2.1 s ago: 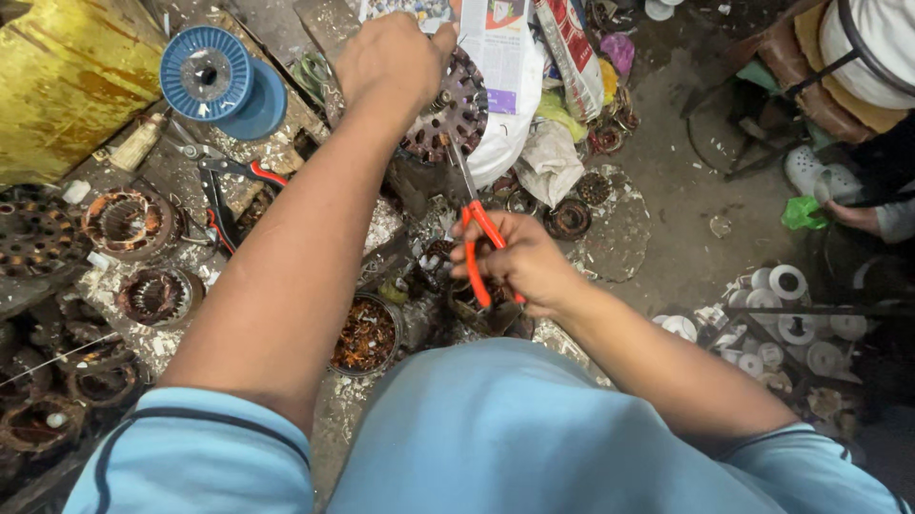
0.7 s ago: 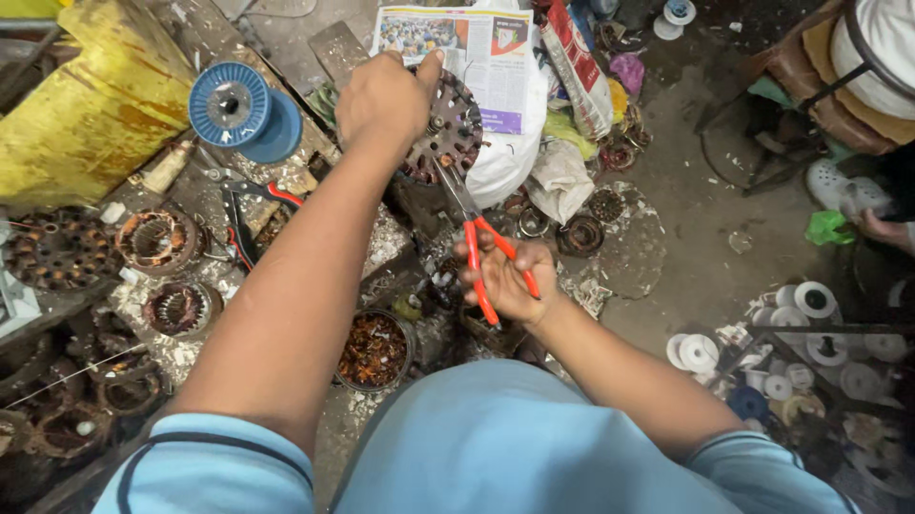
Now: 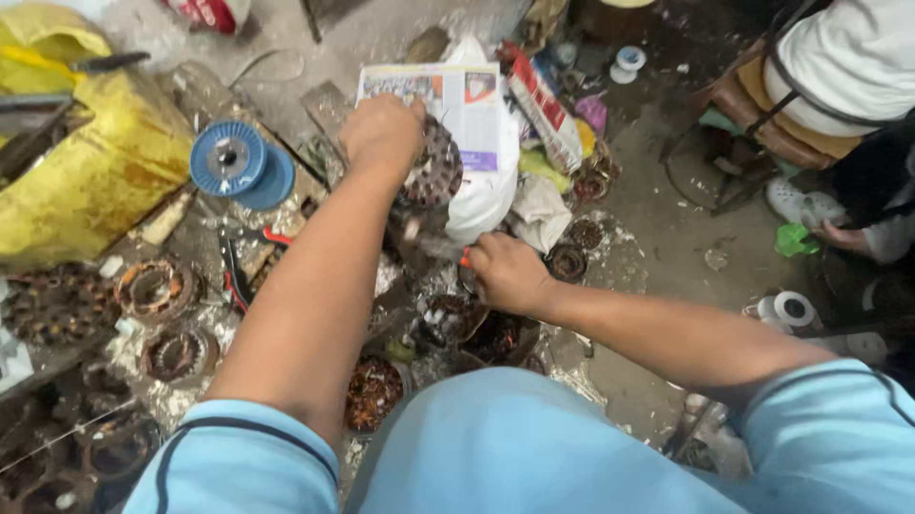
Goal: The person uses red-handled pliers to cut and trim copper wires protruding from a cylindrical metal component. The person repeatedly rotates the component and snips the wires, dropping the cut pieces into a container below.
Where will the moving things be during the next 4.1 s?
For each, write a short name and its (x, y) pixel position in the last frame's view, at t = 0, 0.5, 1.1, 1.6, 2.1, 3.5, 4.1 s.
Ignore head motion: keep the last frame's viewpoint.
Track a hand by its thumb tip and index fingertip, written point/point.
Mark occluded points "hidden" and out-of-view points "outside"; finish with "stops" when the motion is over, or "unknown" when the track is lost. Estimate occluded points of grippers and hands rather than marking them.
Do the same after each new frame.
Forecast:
red-handled long-nose pliers: (457, 257) (549, 324) (490, 271) (484, 251) (476, 246) (483, 236) (470, 232)
round slotted metal stator with copper wires: (419, 158) (420, 148) (414, 157) (419, 159) (418, 154) (401, 152) (403, 149)
left hand: (421, 95)/(390, 113) (402, 88)/(379, 108) (428, 99)/(403, 97) (431, 102)/(403, 108) (422, 98)/(396, 117) (389, 85)/(376, 120) (400, 84)/(379, 105)
right hand: (470, 275)/(466, 256) (557, 337)/(555, 322) (514, 317)/(485, 286) (498, 295)/(474, 269) (484, 273)/(478, 270) (537, 285)/(478, 244) (490, 262)/(481, 248)

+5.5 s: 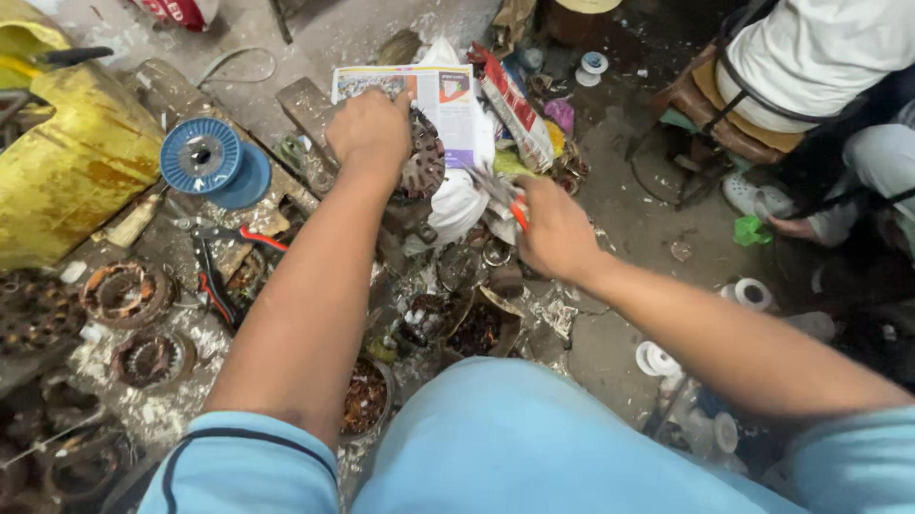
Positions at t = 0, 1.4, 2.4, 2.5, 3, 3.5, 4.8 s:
red-handled long-nose pliers: (513, 204) (489, 233) (470, 211) (466, 224) (473, 217) (464, 231) (456, 226)
round slotted metal stator with copper wires: (405, 154) (405, 146) (392, 139) (389, 154) (393, 148) (394, 152) (380, 159)
right hand: (526, 224)/(524, 185) (511, 279)/(478, 249) (502, 241)/(481, 241) (497, 243)/(480, 241) (509, 258)/(483, 246) (490, 275)/(477, 260) (515, 252)/(446, 239)

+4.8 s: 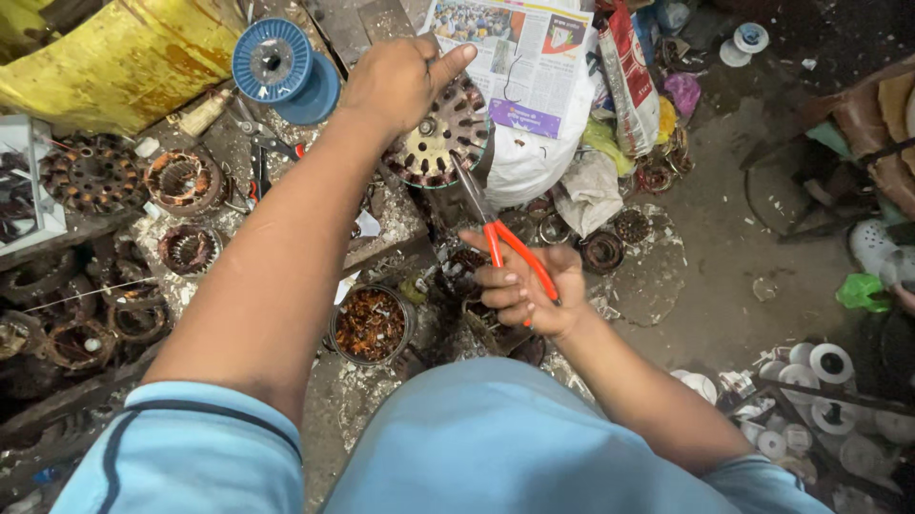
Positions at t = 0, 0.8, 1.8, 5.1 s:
red-handled long-nose pliers: (490, 227) (507, 232) (490, 229) (622, 318)
round slotted metal stator with copper wires: (427, 128) (462, 123) (446, 116) hidden
left hand: (465, 56)/(430, 78) (499, 50)/(461, 56) (493, 43)/(447, 63) unknown
right hand: (547, 274)/(476, 237) (502, 266)/(503, 248) (520, 290)/(494, 235) (628, 358)/(621, 341)

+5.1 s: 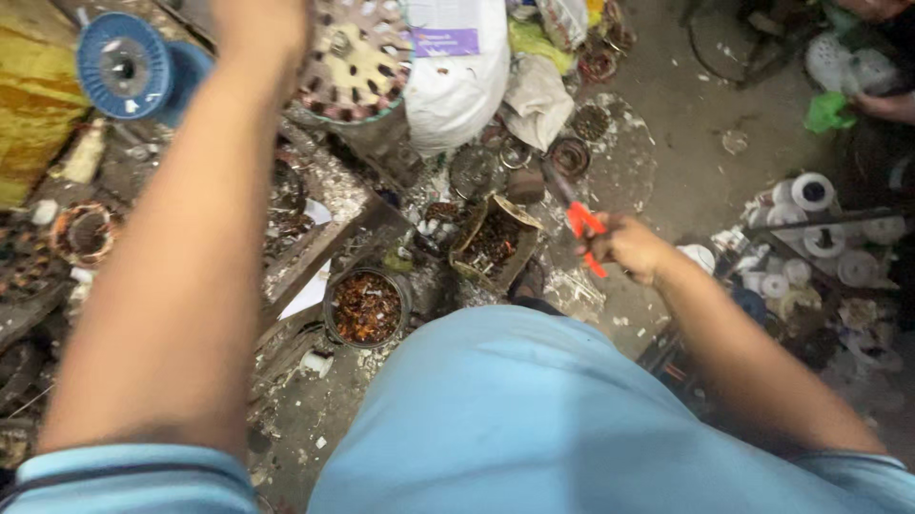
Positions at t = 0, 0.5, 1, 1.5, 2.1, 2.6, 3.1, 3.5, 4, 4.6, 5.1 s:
red-handled long-nose pliers: (576, 214) (436, 161) (434, 136) (424, 142) (416, 151) (425, 131) (404, 159) (417, 160) (430, 157) (420, 152) (409, 155)
right hand: (592, 252)/(581, 237) (479, 225)/(471, 208) (478, 187)/(470, 185) (467, 190)/(451, 184) (457, 210)/(432, 177) (447, 177)/(460, 126) (462, 178)/(395, 171) (436, 202)/(410, 198) (456, 207)/(446, 153) (485, 188)/(431, 176) (471, 184)/(412, 166)

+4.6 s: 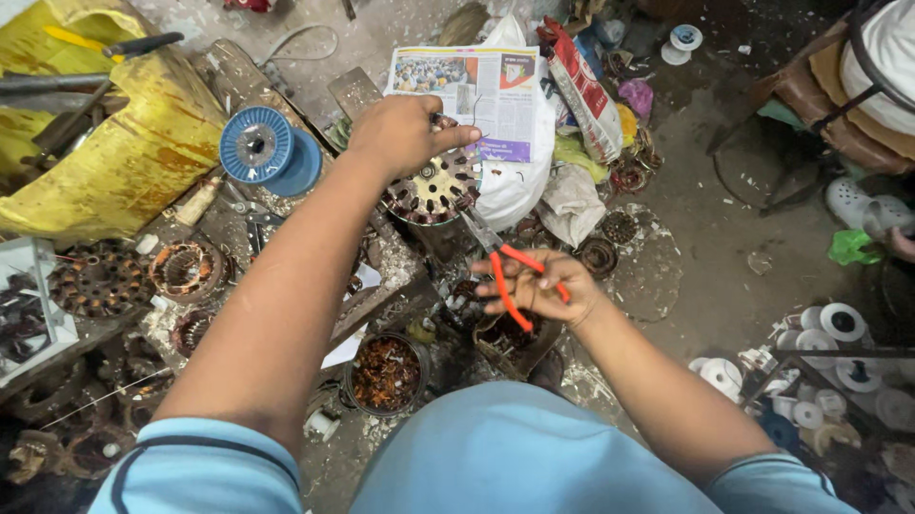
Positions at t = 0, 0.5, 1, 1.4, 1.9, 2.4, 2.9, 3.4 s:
left hand: (475, 140)/(436, 131) (481, 142)/(439, 134) (477, 122)/(426, 129) (476, 114)/(431, 120) (467, 116)/(423, 121) (452, 117)/(423, 118) (448, 113)/(417, 122) (464, 114)/(424, 123)
right hand: (548, 285)/(505, 270) (537, 280)/(491, 259) (494, 274)/(496, 256) (502, 252)/(506, 245) (513, 281)/(508, 255) (562, 267)/(494, 256) (492, 299)/(486, 279) (527, 294)/(501, 284)

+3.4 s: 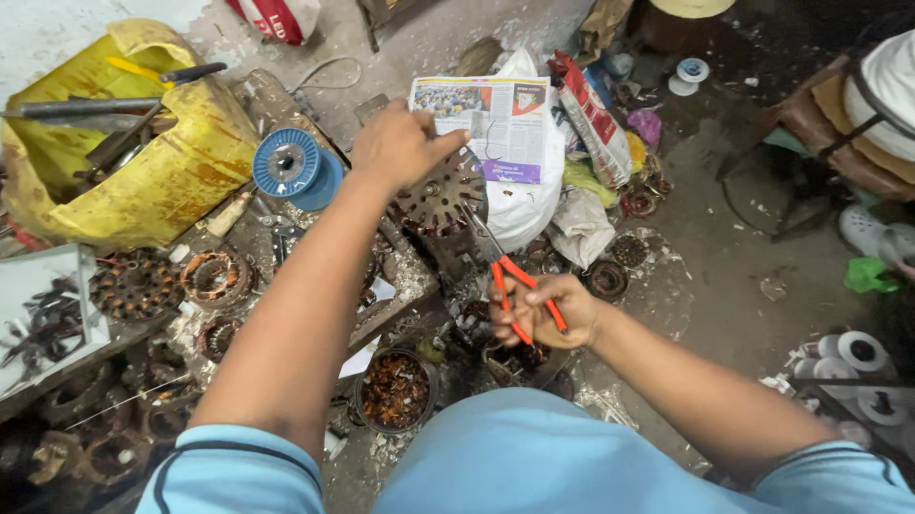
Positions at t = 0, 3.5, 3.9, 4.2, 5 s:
red-handled long-nose pliers: (500, 261) (506, 259) (516, 234) (509, 221) (402, 264)
round slotted metal stator with copper wires: (436, 187) hidden (416, 192) (408, 190) (425, 193)
right hand: (527, 307)/(503, 298) (517, 285)/(512, 304) (544, 282)/(545, 270) (557, 262)/(545, 255) (379, 393)/(426, 321)

